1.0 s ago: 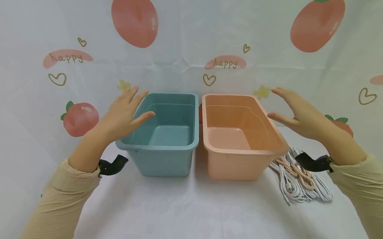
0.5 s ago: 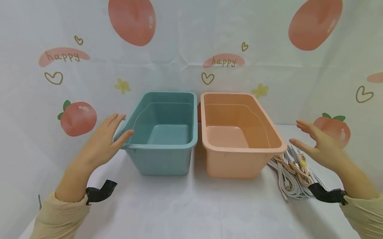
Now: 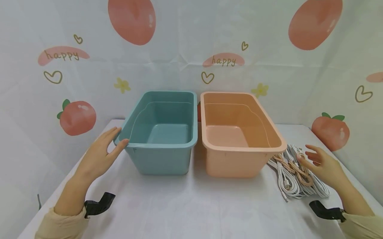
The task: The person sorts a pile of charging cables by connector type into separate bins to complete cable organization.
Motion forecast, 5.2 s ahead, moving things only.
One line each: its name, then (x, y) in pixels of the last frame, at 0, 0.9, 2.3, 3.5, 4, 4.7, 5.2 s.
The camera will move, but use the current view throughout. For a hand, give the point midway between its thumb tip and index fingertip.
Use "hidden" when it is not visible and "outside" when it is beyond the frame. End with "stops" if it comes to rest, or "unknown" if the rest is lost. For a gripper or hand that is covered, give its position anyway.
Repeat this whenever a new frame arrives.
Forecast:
pink cable with yellow tie: (302, 161) (302, 162) (304, 148) (280, 106) (250, 96) (209, 85) (187, 88)
right hand: (302, 154) (306, 167) (307, 152) (286, 113) (253, 101) (212, 89) (188, 90)

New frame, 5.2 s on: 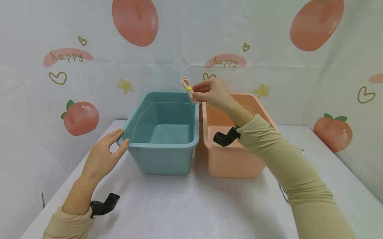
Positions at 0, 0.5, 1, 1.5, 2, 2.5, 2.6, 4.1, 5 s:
pink cable with yellow tie: (189, 89) (180, 88) (176, 91) (173, 96) (178, 101) (182, 129) stops
right hand: (190, 91) (179, 89) (175, 92) (173, 97) (176, 101) (175, 104) (175, 103) (254, 106) (302, 156)

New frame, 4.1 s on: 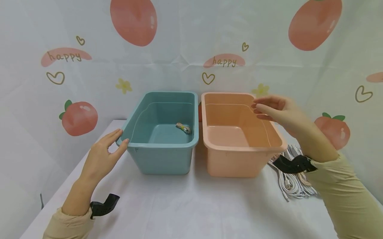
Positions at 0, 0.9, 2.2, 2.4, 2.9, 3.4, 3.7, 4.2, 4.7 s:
looped pink cable: (304, 179) (304, 179) (302, 173) (302, 171) (302, 159) (301, 144) (299, 133) (284, 120) (259, 106)
right hand: (254, 106) (301, 155) (303, 171) (304, 170) unknown

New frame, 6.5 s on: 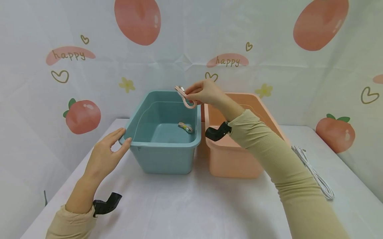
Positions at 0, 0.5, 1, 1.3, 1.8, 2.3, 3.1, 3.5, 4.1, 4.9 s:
looped pink cable: (186, 97) (177, 98) (176, 103) (174, 106) (176, 115) (180, 138) stops
right hand: (183, 95) (175, 97) (173, 102) (170, 104) (173, 102) (174, 101) (190, 96) (214, 100) (264, 115) (296, 147)

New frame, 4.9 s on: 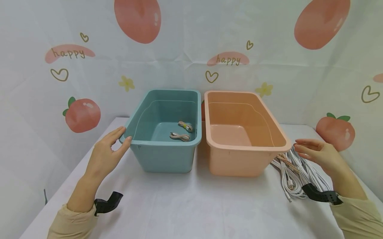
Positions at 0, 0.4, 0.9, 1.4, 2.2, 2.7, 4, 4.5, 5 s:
twisted pink cable: (288, 163) (288, 163) (287, 163) (287, 161) (294, 157) hidden (278, 100) (245, 90) (213, 92)
right hand: (296, 145) (294, 159) (294, 165) (294, 165) (296, 162) unknown

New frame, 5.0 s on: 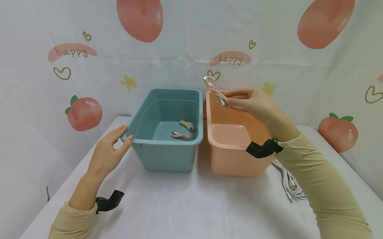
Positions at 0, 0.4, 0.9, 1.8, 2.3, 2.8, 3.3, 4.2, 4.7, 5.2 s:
twisted pink cable: (215, 92) (200, 88) (181, 89) (169, 92) (174, 94) (177, 127) (177, 127) (177, 127) (177, 127) hidden
left hand: (126, 132) (126, 132) (126, 132) (126, 132) (126, 132) (126, 132) (126, 132) (126, 132) (136, 126) (188, 129)
right hand: (223, 97) (207, 93) (185, 92) (170, 94) (174, 96) (174, 97) (179, 91) (239, 101) (287, 119) (304, 143)

